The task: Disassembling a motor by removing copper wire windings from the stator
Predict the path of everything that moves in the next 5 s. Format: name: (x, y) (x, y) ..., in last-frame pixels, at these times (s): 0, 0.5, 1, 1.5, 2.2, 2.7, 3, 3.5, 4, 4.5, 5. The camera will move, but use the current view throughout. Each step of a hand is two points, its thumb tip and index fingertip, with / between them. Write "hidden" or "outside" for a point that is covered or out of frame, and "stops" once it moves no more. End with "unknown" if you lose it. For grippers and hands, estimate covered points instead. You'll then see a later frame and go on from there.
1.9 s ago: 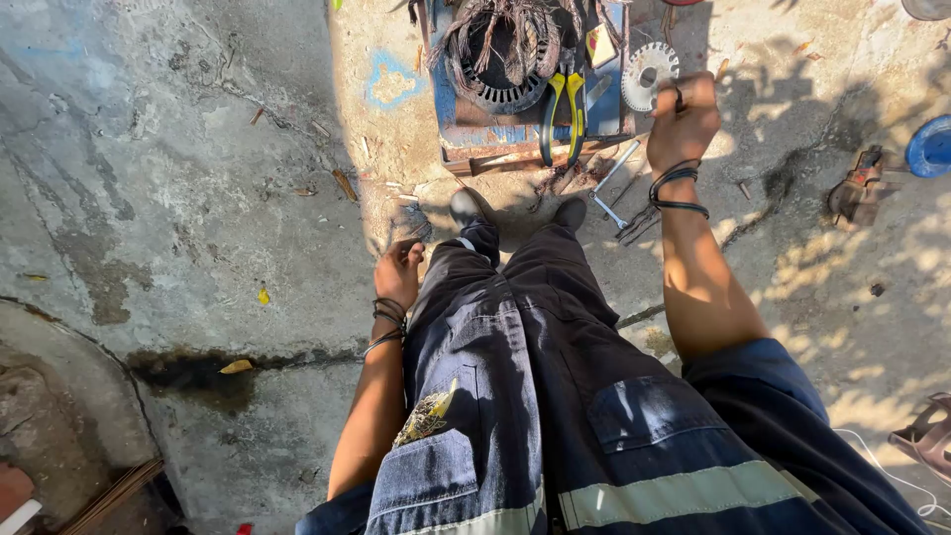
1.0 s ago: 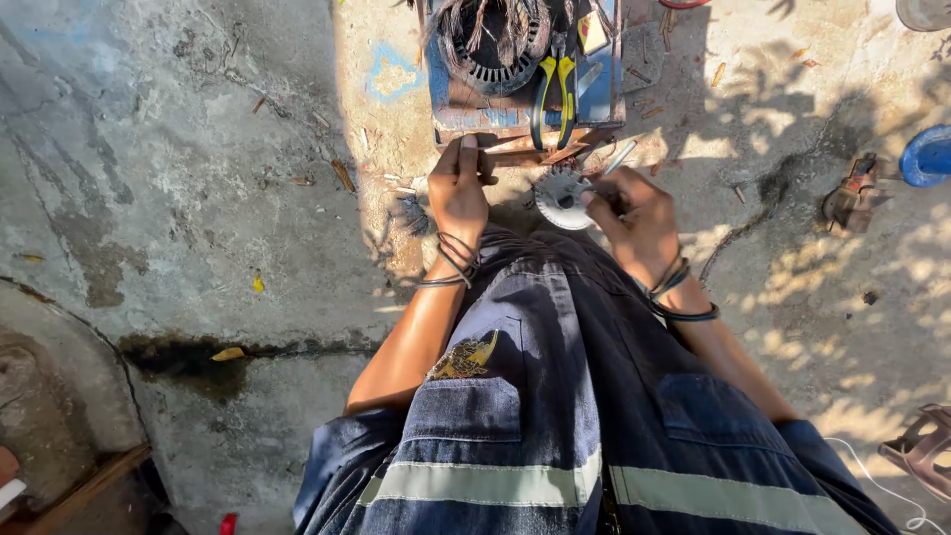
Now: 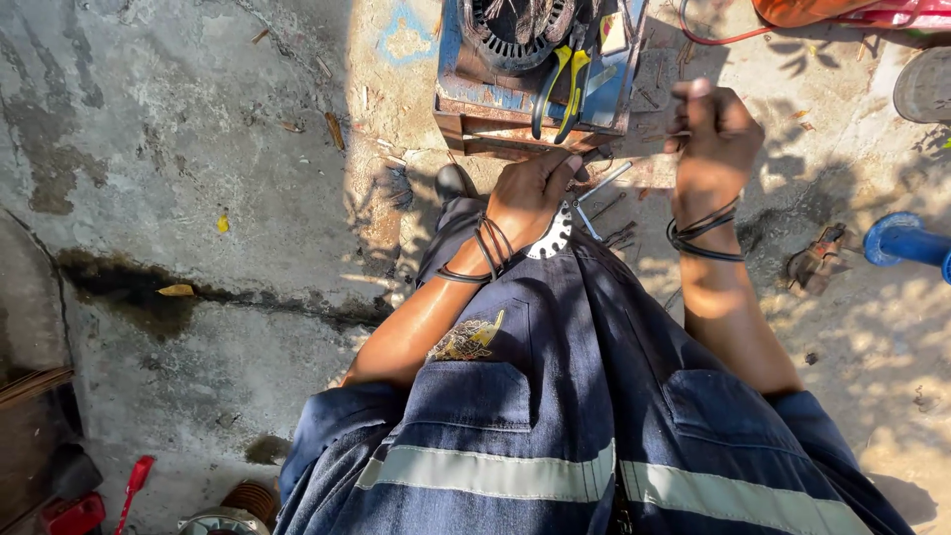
round notched metal wire gauge: (550, 232) (542, 218) (523, 138) (513, 115) (455, 109) (448, 116) (447, 121) (447, 133) (448, 141) (456, 138) (458, 137)
thin wire strand: (608, 156) (646, 164) (578, 156) (539, 144) (489, 172) (483, 160) (488, 160) (486, 166) (489, 175) (493, 173) (497, 175)
left hand: (572, 169)/(576, 175) (556, 166)/(560, 183) (515, 138)/(515, 134) (506, 143)/(491, 93) (471, 144)/(410, 59) (470, 146)/(406, 57) (468, 145)/(407, 64) (463, 149)/(411, 76) (470, 159)/(418, 97) (473, 158)/(418, 82) (478, 159)/(423, 84)
right hand: (685, 99)/(673, 97) (738, 117)/(706, 112) (632, 149)/(630, 146) (559, 181)/(558, 179) (513, 180)/(515, 181) (499, 183)/(503, 179) (506, 182)/(506, 179) (502, 184)/(506, 184) (510, 190)/(511, 185) (509, 189)/(513, 192) (518, 189)/(520, 190)

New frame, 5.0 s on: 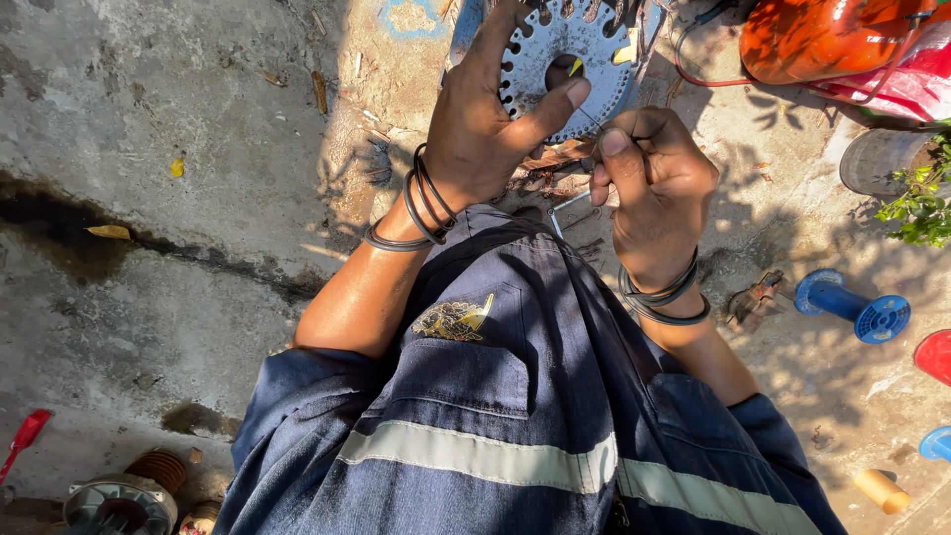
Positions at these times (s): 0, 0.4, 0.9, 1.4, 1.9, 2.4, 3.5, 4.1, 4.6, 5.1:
round notched metal wire gauge: (565, 70) (566, 71) (560, 71) (575, 74) (530, 30) (539, 0) hidden hidden (479, 137) (547, 175)
thin wire strand: (590, 119) (591, 120) (585, 117) (594, 116) (710, 132) (780, 142) hidden hidden hidden hidden
left hand: (576, 98)/(547, 5) (576, 98)/(551, 1) (569, 91)/(556, 14) (577, 92)/(573, 40) (537, 23)/(529, 21) outside (442, 203)/(419, 222) (498, 206)/(483, 221) (494, 116)/(477, 139) (562, 169)/(550, 160)
right hand: (611, 135)/(607, 140) (612, 134)/(609, 139) (606, 133)/(603, 131) (607, 129)/(603, 134) (622, 151)/(616, 151) (809, 122)/(808, 112) (600, 221)/(610, 240) (599, 252)/(601, 265) (568, 165)/(571, 180) (570, 153)/(575, 156)

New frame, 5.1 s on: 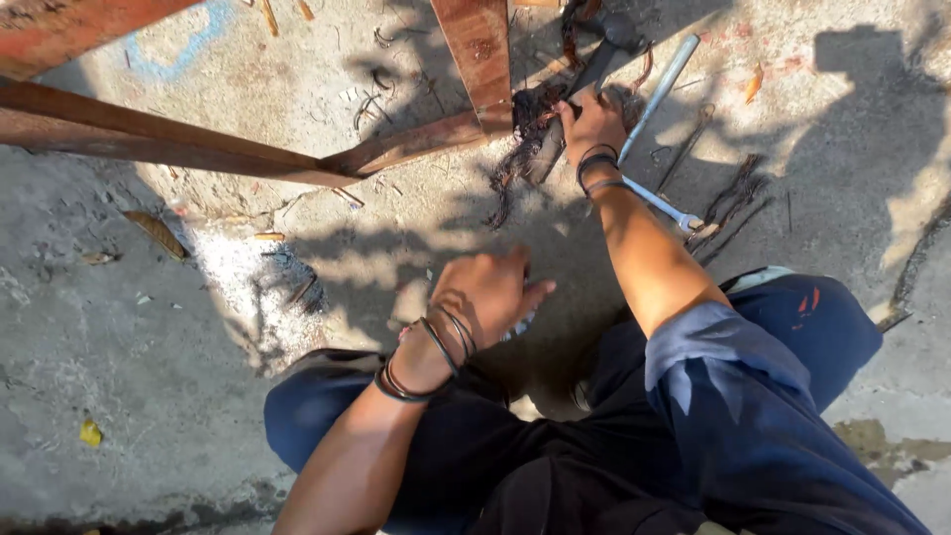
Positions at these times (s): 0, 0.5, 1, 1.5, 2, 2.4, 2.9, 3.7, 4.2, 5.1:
round notched metal wire gauge: (516, 322) hidden hidden hidden (462, 283) (401, 295) (428, 301) (449, 300) (429, 280) (438, 264)
bundle of copper wire: (544, 116) (555, 115) (557, 103) (580, 69) (594, 71) (501, 134) (493, 147) (453, 174) (411, 168) (420, 162)
left hand: (543, 285)/(509, 271) (520, 291)/(498, 258) (527, 294)/(497, 275) (540, 304)/(513, 284) (483, 230)/(462, 201) (411, 211)/(389, 195) (456, 240)/(444, 224) (474, 223)/(479, 197) (430, 203)/(442, 204) (447, 197)/(448, 189)
right hand: (564, 113)/(577, 110) (564, 130)/(578, 124) (567, 113)/(582, 112) (588, 80)/(604, 76) (617, 100)/(616, 86) (534, 171)/(554, 148) (511, 181)/(543, 159) (481, 203)/(518, 200) (472, 206)/(487, 191) (482, 191)/(488, 192)

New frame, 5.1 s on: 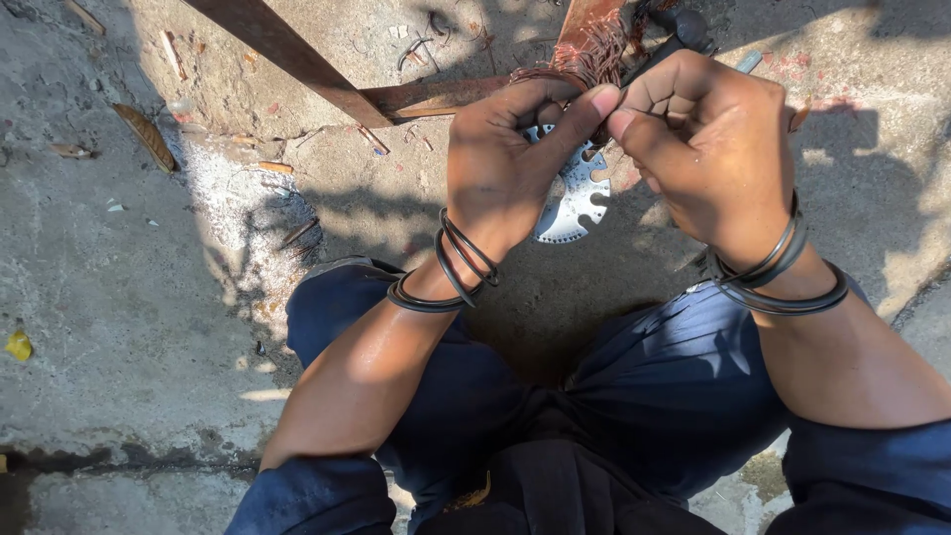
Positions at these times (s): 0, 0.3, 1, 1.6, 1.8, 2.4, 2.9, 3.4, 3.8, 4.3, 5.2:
round notched metal wire gauge: (563, 190) (543, 181) (465, 217) (443, 241) (448, 236) (574, 198) (568, 185) (555, 171) (567, 179) (571, 181) (577, 185)
bundle of copper wire: (585, 62) (562, 59) (482, 158) (445, 183) hidden hidden hidden hidden hidden hidden hidden
short copper wire strand: hidden (625, 86) (601, 100) (618, 120) (623, 113) (659, 94) (624, 106) (632, 100) (639, 97) (644, 108) (637, 104)
left hand: (604, 107)/(597, 106) (571, 91)/(569, 106) (482, 173)/(468, 177) (451, 212)/(432, 209) (464, 212)/(439, 210) (625, 124)/(608, 135) (620, 125)/(624, 104) (623, 118)/(617, 92) (609, 114)/(608, 100) (633, 133)/(637, 104) (626, 116)/(628, 91)
right hand: (624, 121)/(631, 122) (643, 119)/(641, 123) (623, 133)/(623, 139) (634, 147)/(630, 141) (633, 137)/(643, 146) (688, 84)/(686, 88) (620, 101)/(640, 97) (635, 108)/(659, 86) (671, 93)/(689, 84) (650, 124)/(652, 107) (633, 120)/(644, 115)

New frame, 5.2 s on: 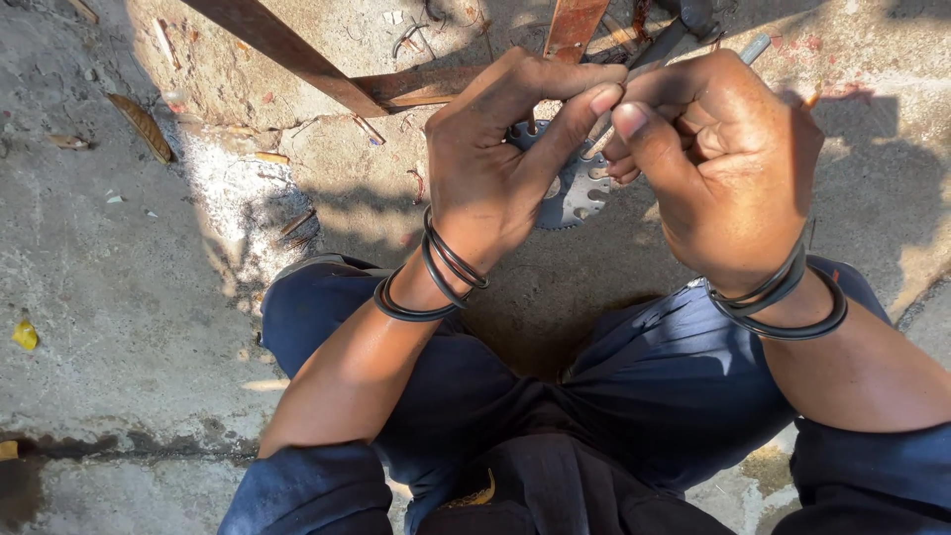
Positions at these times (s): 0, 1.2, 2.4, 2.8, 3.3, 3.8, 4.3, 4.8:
round notched metal wire gauge: (562, 178) (556, 191) (522, 163) (488, 50) outside outside outside (536, 3)
short copper wire strand: (623, 92) (637, 89) (608, 70) (605, 58) (602, 42) (607, 33) (603, 57) (601, 58)
left hand: (611, 106)/(611, 80) (597, 101)/(599, 81) (566, 86)/(562, 39) (450, 11)/(485, 28) outside (560, 28)/outside (576, 41)/outside (570, 46)/outside
right hand: (620, 109)/(632, 103) (662, 82)/(673, 80) (653, 88)/(676, 80) (661, 43)/(666, 41) (642, 45)/(628, 40) (635, 65)/(633, 77) (620, 77)/(636, 81) (623, 78)/(635, 77)

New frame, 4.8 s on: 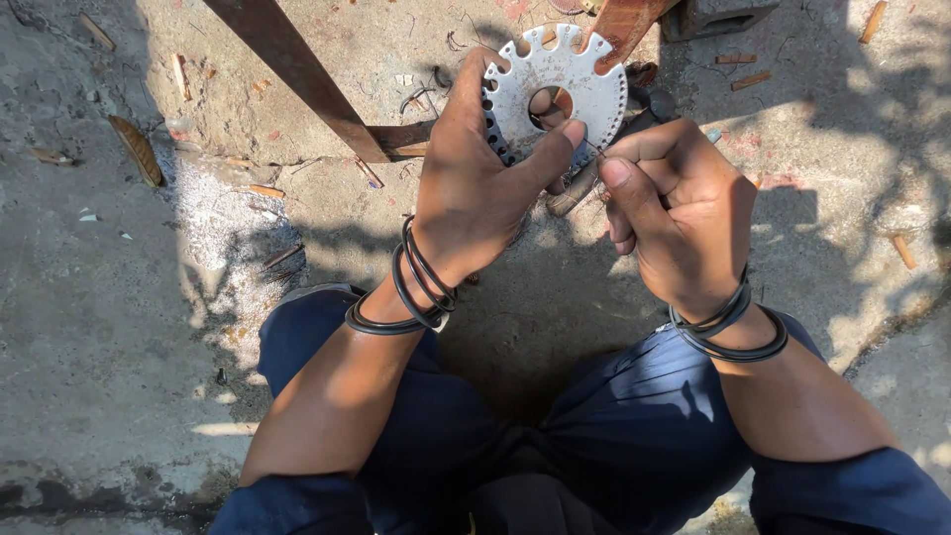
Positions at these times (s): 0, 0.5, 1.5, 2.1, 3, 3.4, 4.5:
round notched metal wire gauge: (553, 103) (551, 109) (554, 114) (555, 121) stops
short copper wire strand: (596, 149) (597, 157) (603, 160) (603, 159) (612, 166) (616, 168) (621, 177)
left hand: (577, 138)/(542, 98) (578, 144)/(540, 108) (587, 152)/(550, 114) (587, 158)/(558, 111) (592, 159)/(560, 123) (591, 158)/(572, 99) (587, 163)/(562, 93)
right hand: (613, 166)/(622, 167) (616, 172)/(612, 164) (625, 169)/(624, 164) (622, 170)/(624, 167) (630, 171)/(626, 167) (635, 176)/(627, 172) (640, 195)/(649, 178)

